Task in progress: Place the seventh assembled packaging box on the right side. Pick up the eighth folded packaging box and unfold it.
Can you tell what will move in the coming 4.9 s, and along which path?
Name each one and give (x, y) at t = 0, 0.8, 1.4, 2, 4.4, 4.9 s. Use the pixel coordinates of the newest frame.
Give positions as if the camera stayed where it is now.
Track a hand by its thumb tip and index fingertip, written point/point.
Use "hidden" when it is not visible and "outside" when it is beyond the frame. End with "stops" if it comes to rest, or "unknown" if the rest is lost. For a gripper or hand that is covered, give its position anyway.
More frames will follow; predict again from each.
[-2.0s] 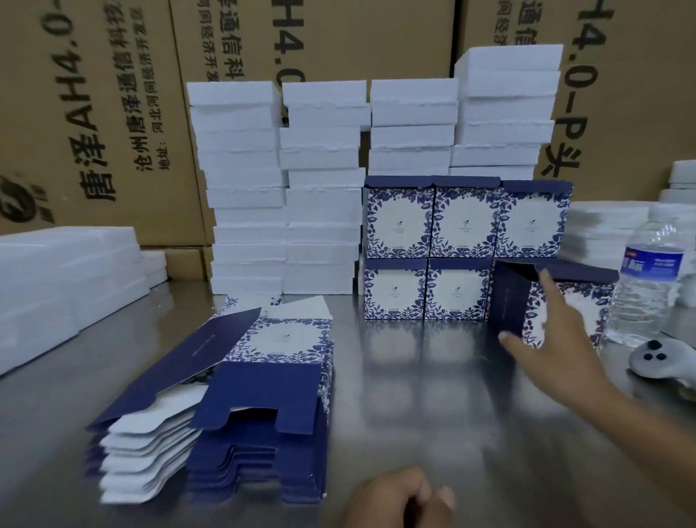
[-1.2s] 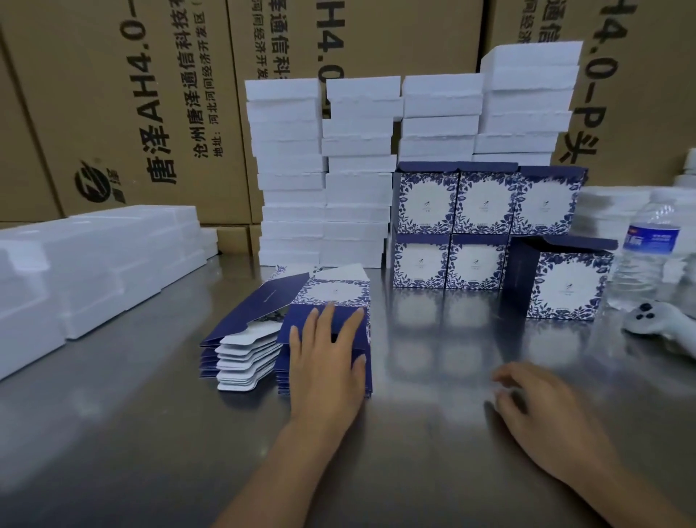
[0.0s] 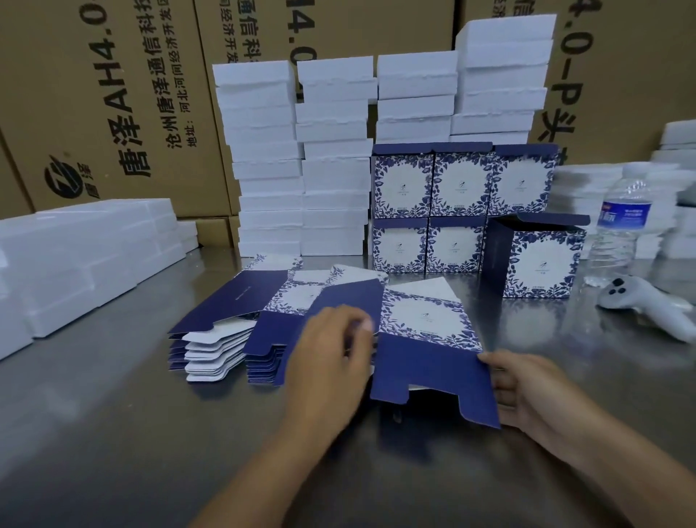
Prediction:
foldable navy floral packaging box: (386, 332) (420, 296) (427, 323) (425, 354) (388, 346) (435, 342)
left hand: (368, 318)/(373, 324) (321, 308)/(326, 353) (331, 313)/(346, 347) (321, 311)/(327, 347) unknown
right hand: (470, 356)/(455, 370) (512, 331)/(491, 333) (515, 332)/(494, 340) (517, 330)/(496, 355) (465, 352)/(465, 342) unknown

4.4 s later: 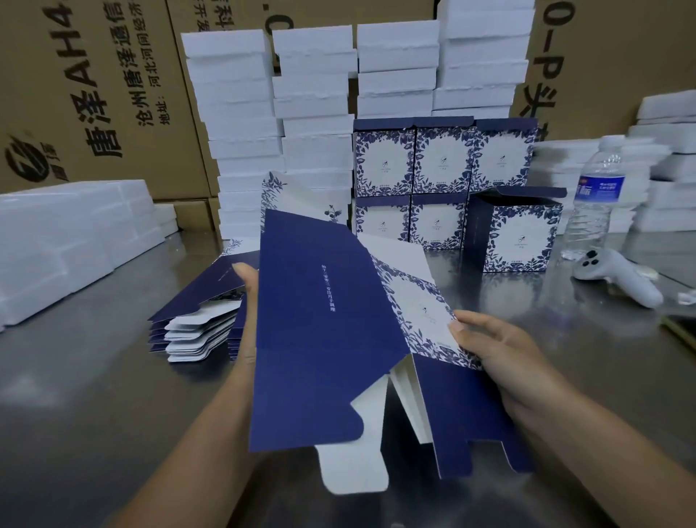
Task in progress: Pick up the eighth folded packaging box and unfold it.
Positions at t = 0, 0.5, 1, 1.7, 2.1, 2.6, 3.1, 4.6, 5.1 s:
foldable navy floral packaging box: (370, 321) (415, 316) (393, 362) (391, 342) (413, 327) (395, 316) (395, 297) (392, 300) (419, 297)

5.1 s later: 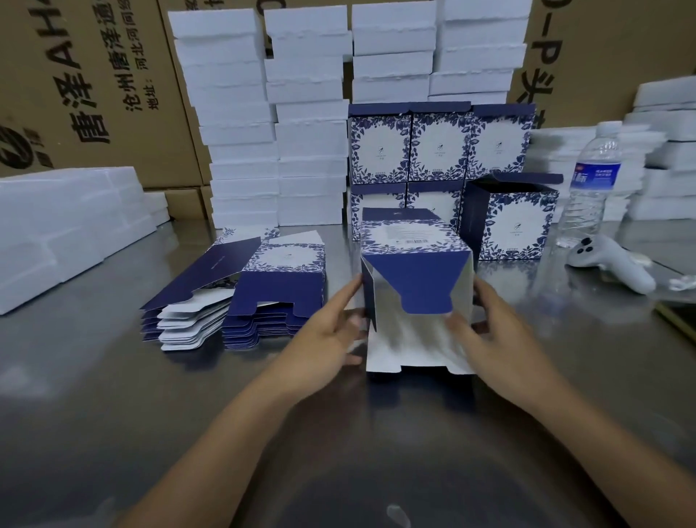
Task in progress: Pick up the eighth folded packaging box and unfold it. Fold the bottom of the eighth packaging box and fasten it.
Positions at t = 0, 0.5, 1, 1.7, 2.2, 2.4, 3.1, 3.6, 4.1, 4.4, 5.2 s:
foldable navy floral packaging box: (415, 283) (391, 276) (390, 284) (401, 278) (409, 276) (407, 277) (400, 279) stops
left hand: (358, 316)/(370, 277) (369, 323)/(351, 271) (339, 293)/(328, 270) (368, 320)/(353, 289) (374, 330)/(362, 320) (383, 326)/(365, 318) (395, 332)/(392, 334) (405, 336)/(387, 327) (406, 340)/(391, 336) (398, 337)/(383, 333) (366, 321)/(356, 334)
right hand: (438, 307)/(447, 263) (464, 296)/(430, 327) (423, 321)/(427, 285) (447, 303)/(456, 339) (430, 316)/(444, 346) (430, 317)/(446, 345) (412, 327)/(440, 358) (408, 331)/(429, 365) (404, 333)/(419, 364) (407, 328)/(426, 356) (415, 320)/(443, 349)

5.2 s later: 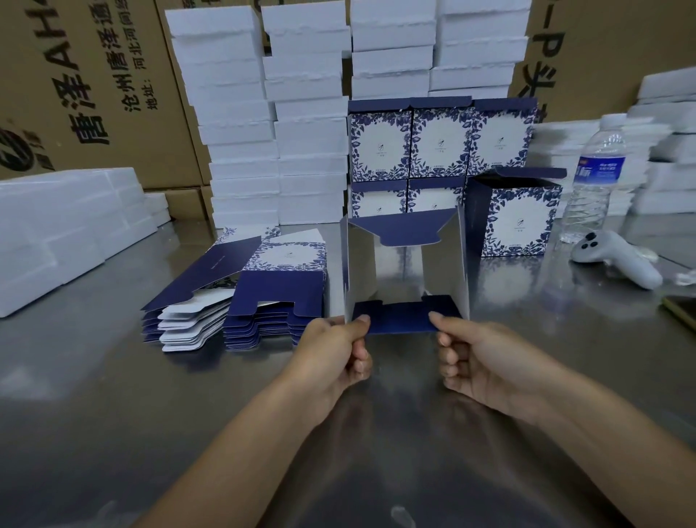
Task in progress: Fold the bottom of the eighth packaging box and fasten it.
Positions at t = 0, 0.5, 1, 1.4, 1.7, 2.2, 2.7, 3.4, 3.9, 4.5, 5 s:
foldable navy floral packaging box: (405, 272) (413, 273) (402, 288) (389, 288) (392, 298) (414, 296) (399, 291) (398, 290) (395, 286) (382, 284) (410, 292)
left hand: (368, 320)/(358, 333) (374, 307)/(360, 302) (386, 279)/(351, 229) (366, 258)/(347, 237) (368, 254)/(355, 263) (416, 295)/(388, 268) (390, 277)/(367, 267) (390, 279)/(365, 265) (380, 269)/(356, 262) (345, 257)/(336, 253) (411, 282)/(374, 265)
right hand: (418, 318)/(447, 348) (443, 302)/(455, 341) (425, 307)/(451, 244) (420, 334)/(438, 251) (444, 295)/(449, 300) (463, 285)/(501, 324) (440, 309)/(471, 335) (431, 326)/(474, 358) (433, 331)/(454, 353) (429, 323)/(466, 357) (438, 291)/(457, 247)

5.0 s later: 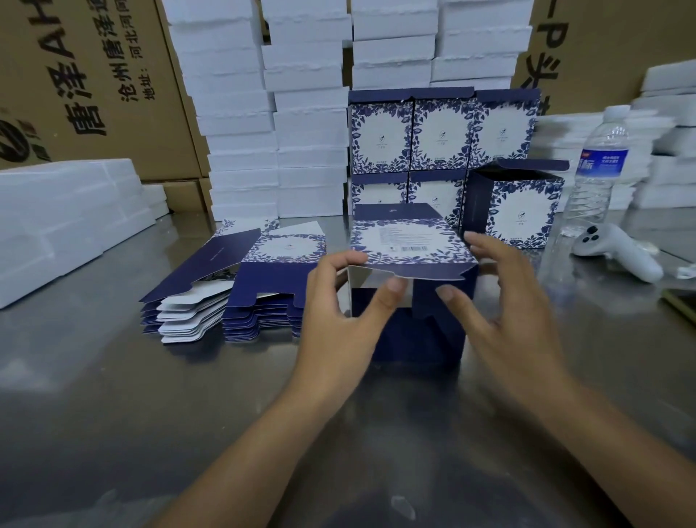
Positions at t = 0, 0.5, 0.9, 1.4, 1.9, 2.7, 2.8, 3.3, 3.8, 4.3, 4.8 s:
foldable navy floral packaging box: (411, 283) (436, 289) (425, 294) (423, 293) (422, 290) (422, 287) (422, 287) (422, 287) (425, 288) (430, 294) (410, 289)
left hand: (412, 272)/(375, 256) (410, 306)/(388, 263) (384, 285)/(355, 311) (375, 277)/(345, 311) (386, 298)/(345, 330) (387, 312)/(354, 339) (388, 313)/(354, 340) (386, 337)/(357, 355) (394, 343)/(359, 350) (410, 315)/(396, 251) (375, 288)/(381, 256)
right hand: (439, 282)/(459, 238) (490, 255)/(495, 264) (482, 259)/(478, 271) (473, 263)/(461, 260) (475, 263)/(462, 260) (471, 263)/(457, 256) (475, 262)/(456, 257) (468, 260)/(453, 257) (451, 310)/(451, 256) (464, 293)/(467, 245) (485, 288)/(455, 253)

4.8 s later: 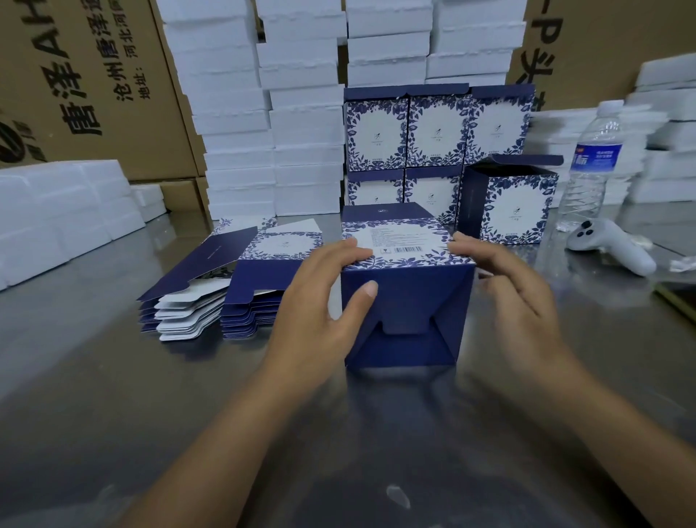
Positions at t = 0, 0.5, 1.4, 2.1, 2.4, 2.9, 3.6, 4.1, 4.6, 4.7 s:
foldable navy floral packaging box: (405, 284) (419, 297) (419, 297) (416, 291) (413, 288) (411, 289) (413, 287) (409, 289) (408, 284) (401, 264)
left hand: (371, 283)/(376, 252) (396, 280)/(398, 271) (386, 279)/(382, 280) (369, 266)/(378, 266) (367, 266)/(374, 266) (366, 269)/(369, 254) (377, 293)/(365, 244) (375, 275)/(364, 229) (346, 259)/(357, 231) (332, 269)/(351, 230)
right hand: (479, 282)/(449, 248) (426, 278)/(425, 271) (434, 274)/(433, 270) (457, 258)/(452, 251) (463, 254)/(452, 259) (460, 257)/(453, 255) (435, 287)/(457, 243) (432, 282)/(446, 251) (456, 251)/(431, 266) (459, 261)/(445, 251)

